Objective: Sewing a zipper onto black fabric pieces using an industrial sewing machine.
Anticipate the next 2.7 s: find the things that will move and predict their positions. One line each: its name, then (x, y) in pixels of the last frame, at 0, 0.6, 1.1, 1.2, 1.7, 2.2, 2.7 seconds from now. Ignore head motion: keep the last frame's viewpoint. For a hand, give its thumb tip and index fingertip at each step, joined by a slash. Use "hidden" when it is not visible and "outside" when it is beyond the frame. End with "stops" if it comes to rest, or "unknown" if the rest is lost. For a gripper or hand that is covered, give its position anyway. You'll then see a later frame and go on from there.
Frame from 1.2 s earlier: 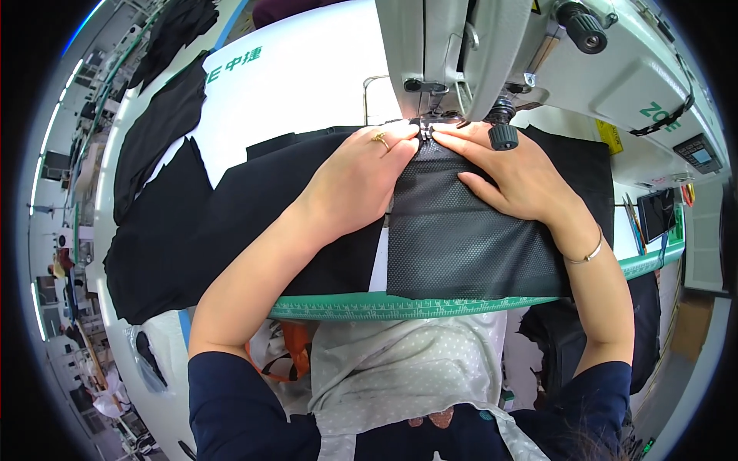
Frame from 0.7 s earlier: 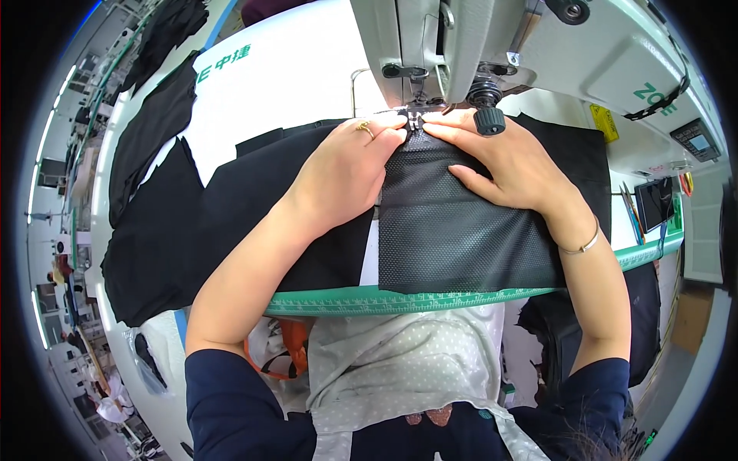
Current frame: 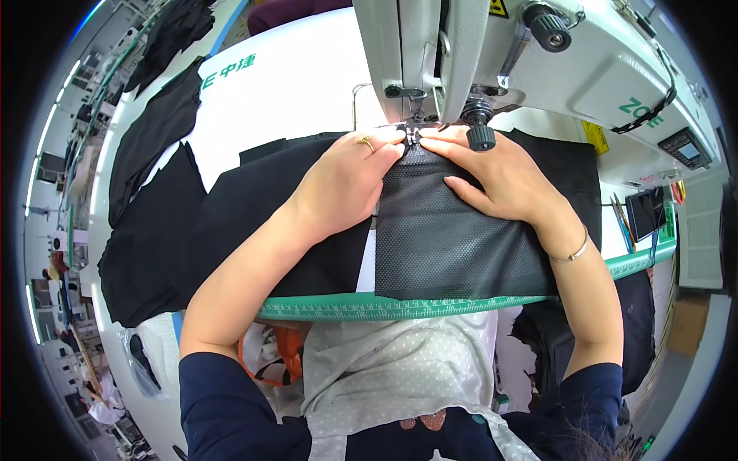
black fabric piece with mesh panel and zipper: (432, 221) (432, 220) (388, 225) (369, 215) (357, 228) (366, 240) (360, 229)
small thread snips: (620, 219) (620, 219) (620, 219) (620, 219) (620, 219) (619, 211) (560, 188)
left hand: (379, 173)/(398, 151) (380, 171)/(399, 149) (352, 135)/(385, 123) (347, 115)/(366, 92) (382, 128)/(390, 113) (396, 213)/(412, 164) (407, 223)/(421, 167)
right hand: (452, 180)/(434, 144) (454, 180)/(430, 143) (403, 215)/(423, 162) (395, 237)/(423, 176) (383, 319)/(404, 239) (618, 223)/(624, 204) (563, 199)/(557, 177)

